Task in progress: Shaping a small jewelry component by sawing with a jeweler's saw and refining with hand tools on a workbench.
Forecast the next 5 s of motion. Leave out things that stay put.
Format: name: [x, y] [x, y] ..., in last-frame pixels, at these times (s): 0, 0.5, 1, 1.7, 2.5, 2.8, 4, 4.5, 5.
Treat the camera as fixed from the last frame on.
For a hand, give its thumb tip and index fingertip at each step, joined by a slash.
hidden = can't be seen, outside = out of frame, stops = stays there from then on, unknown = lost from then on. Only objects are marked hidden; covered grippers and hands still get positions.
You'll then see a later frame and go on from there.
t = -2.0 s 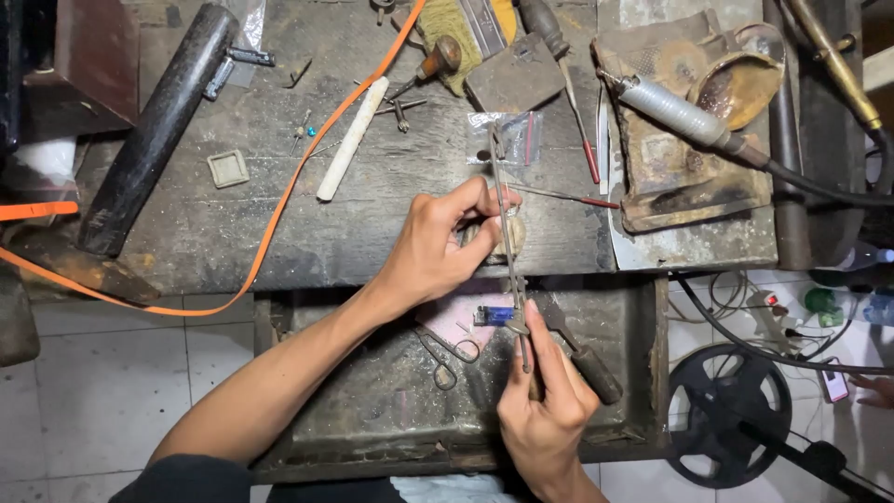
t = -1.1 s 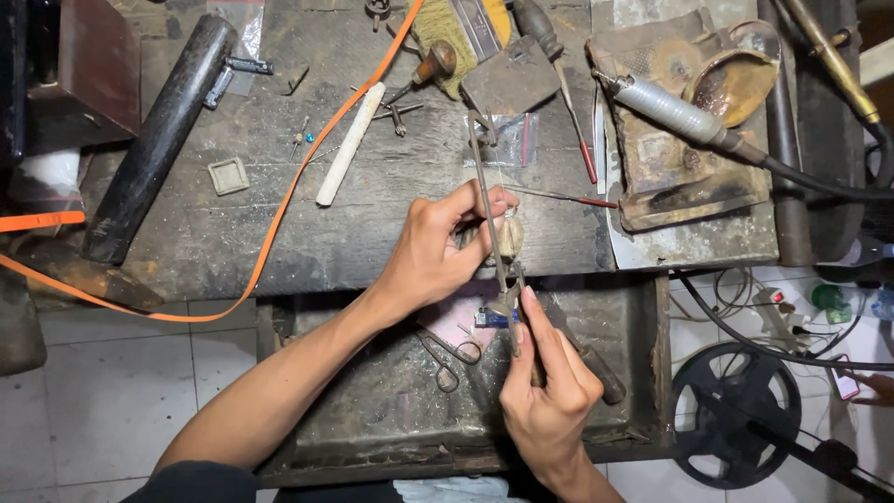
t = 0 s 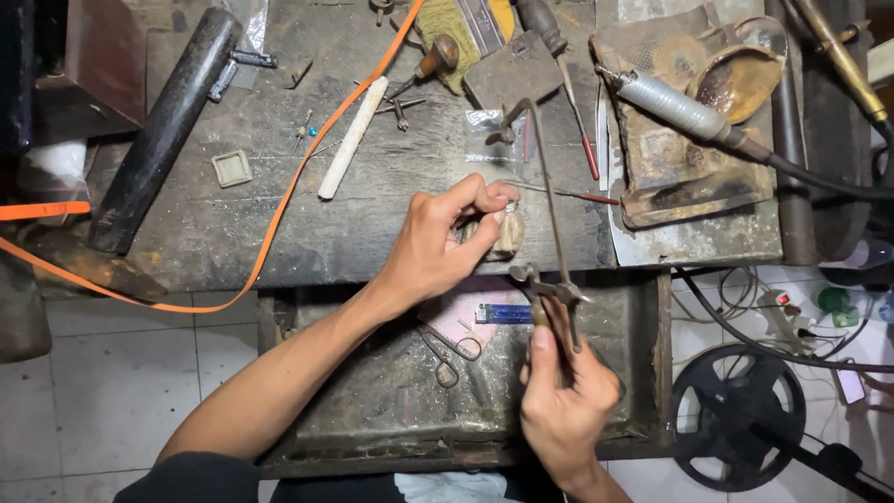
jeweler's saw: [550, 245] [538, 237] [536, 264] [540, 274] [519, 265] [511, 267] [507, 259] [515, 267] [564, 253]
left hand: [491, 216]/[489, 217] [491, 216]/[495, 212] [490, 215]/[493, 212] [492, 216]/[491, 215] [496, 214]/[484, 224] [496, 224]/[493, 227] [493, 220]/[485, 224] [499, 219]/[486, 231] [497, 221]/[505, 199]
right hand: [542, 334]/[543, 302] [528, 326]/[539, 291] [535, 354]/[545, 325] [540, 368]/[554, 345] [530, 349]/[539, 318] [527, 354]/[536, 321] [525, 344]/[531, 310] [521, 356]/[533, 324] [548, 346]/[549, 320]

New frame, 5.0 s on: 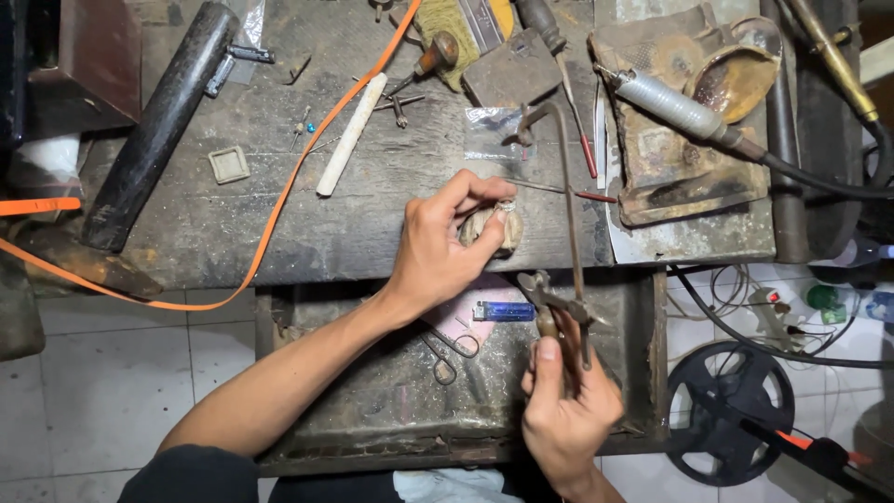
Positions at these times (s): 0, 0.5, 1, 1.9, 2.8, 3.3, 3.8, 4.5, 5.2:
jeweler's saw: [563, 251] [544, 239] [542, 262] [540, 268] [526, 266] [515, 266] [515, 265] [513, 263] [549, 253]
left hand: [496, 219]/[505, 197] [498, 220]/[493, 221] [496, 218]/[494, 220] [495, 219]/[492, 222] [503, 219]/[497, 215] [498, 216]/[487, 222] [498, 217]/[489, 224] [498, 216]/[500, 215] [503, 215]/[505, 207]
right hand: [546, 343]/[548, 318] [526, 324]/[533, 294] [528, 344]/[538, 316] [538, 352]/[531, 348] [534, 348]/[542, 321] [530, 348]/[539, 317] [532, 348]/[540, 316] [533, 342]/[539, 311] [539, 341]/[547, 311]

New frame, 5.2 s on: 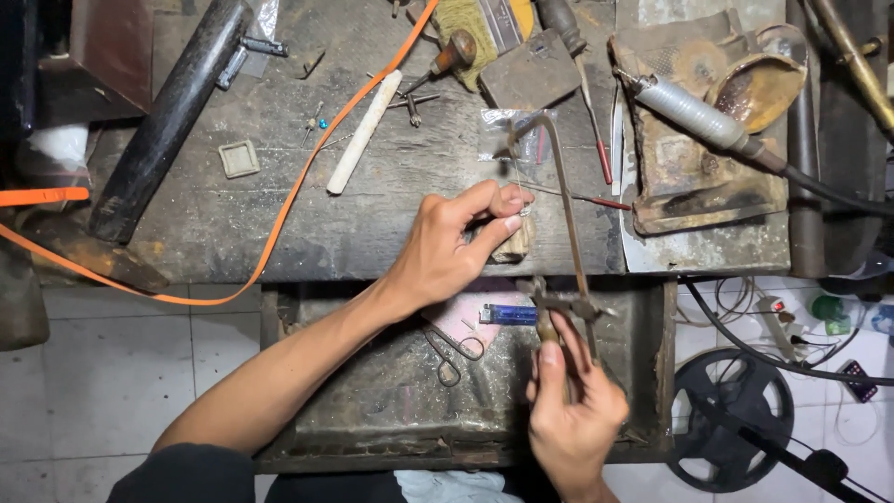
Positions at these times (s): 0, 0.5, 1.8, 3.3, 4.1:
jeweler's saw: [562, 258] [567, 286] [530, 282] [529, 258] [541, 270]
left hand: [517, 219]/[519, 211] [517, 222]/[514, 217] [511, 221]/[499, 229] [514, 219]/[503, 230] [517, 221]/[511, 217]
right hand: [549, 348]/[558, 317] [557, 375]/[567, 346] [548, 364]/[556, 335] [539, 341]/[550, 309] [547, 359]/[558, 331]

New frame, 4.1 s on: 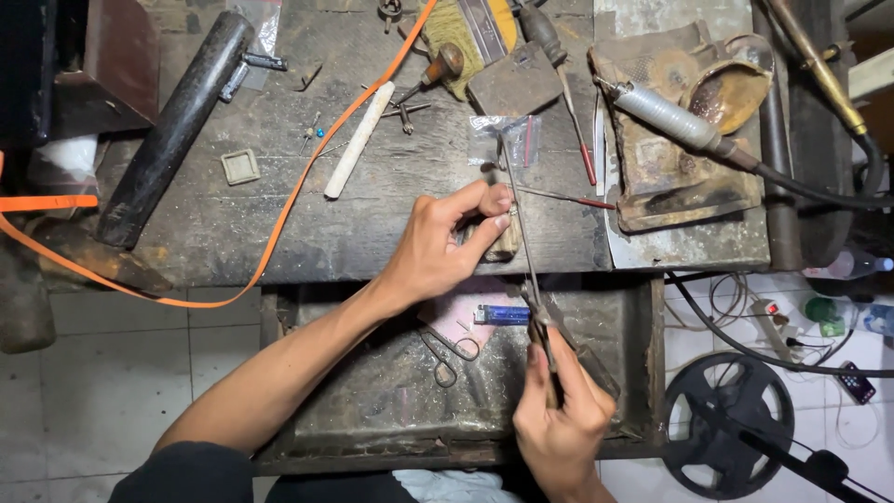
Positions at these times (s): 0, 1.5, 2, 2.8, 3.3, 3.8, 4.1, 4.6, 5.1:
jeweler's saw: [529, 267] [560, 265] [561, 265] [561, 266] [558, 263] [552, 237] [567, 261] [587, 252] [561, 224]
right hand: [537, 352]/[546, 326] [564, 342]/[569, 313] [571, 345]/[576, 315] [569, 346]/[572, 317] [565, 342]/[570, 311] [560, 319]/[565, 284] [574, 345]/[577, 311] [585, 341]/[588, 307] [564, 310]/[566, 278]

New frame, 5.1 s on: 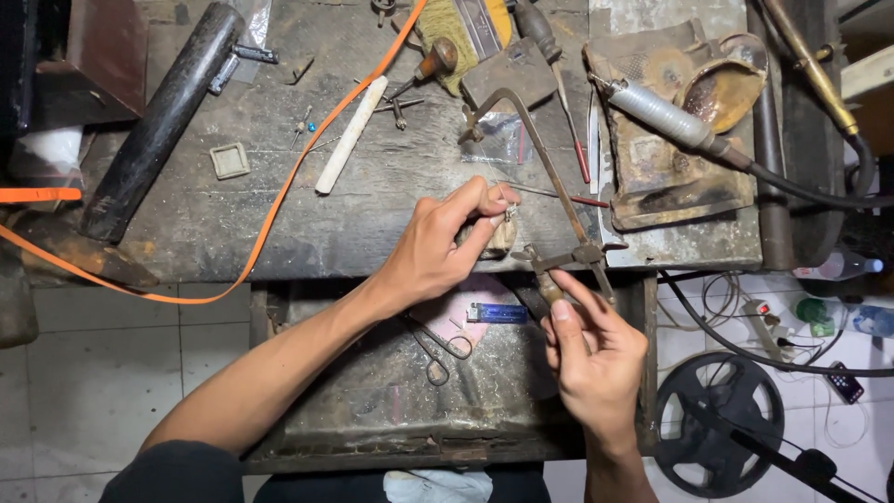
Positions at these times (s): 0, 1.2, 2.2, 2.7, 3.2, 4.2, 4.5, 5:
jeweler's saw: [555, 219] [583, 269] [535, 267] [525, 266] [530, 254] [552, 259] stops
right hand: [557, 307]/[559, 275] [579, 356]/[592, 328] [544, 352]/[550, 326] [547, 348]/[555, 317] [548, 339]/[557, 313] [563, 343]/[569, 308] [564, 344]/[570, 309] [569, 350]/[574, 316]

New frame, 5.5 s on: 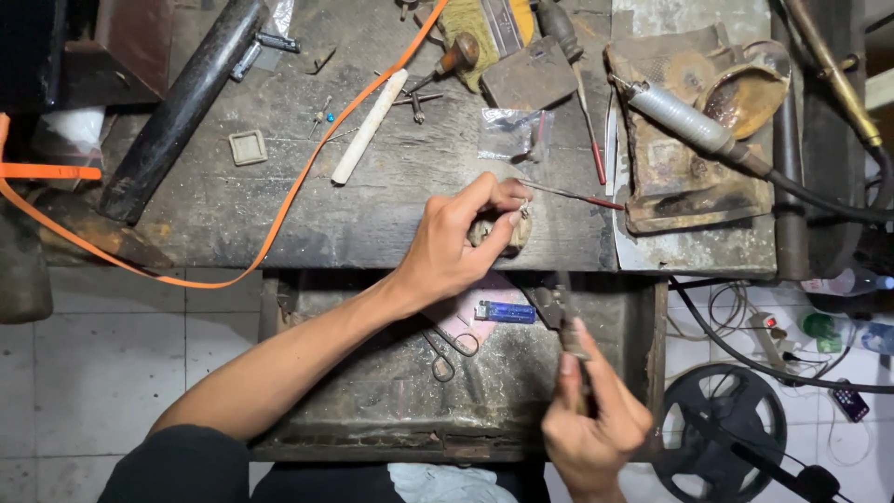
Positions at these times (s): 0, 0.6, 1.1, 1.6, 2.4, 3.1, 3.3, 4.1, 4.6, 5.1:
jeweler's saw: [557, 265] [518, 271] [518, 271] [518, 270] [521, 264] [542, 264] [540, 262] [535, 264] [518, 265] [519, 265]
left hand: [511, 218]/[503, 212] [496, 217]/[524, 196] [494, 219]/[526, 197] [497, 216]/[526, 195] [498, 215]/[525, 197] [505, 215]/[493, 218] [508, 215]/[495, 220] [511, 215]/[501, 211] [493, 218]/[522, 202] [493, 218]/[525, 199]
right hand: [569, 355]/[582, 329] [539, 349]/[549, 322] [539, 350]/[547, 322] [540, 348]/[545, 319] [540, 341]/[544, 312] [546, 351]/[557, 323] [543, 352]/[556, 324] [543, 348]/[557, 320] [540, 347]/[546, 318] [539, 346]/[546, 317]

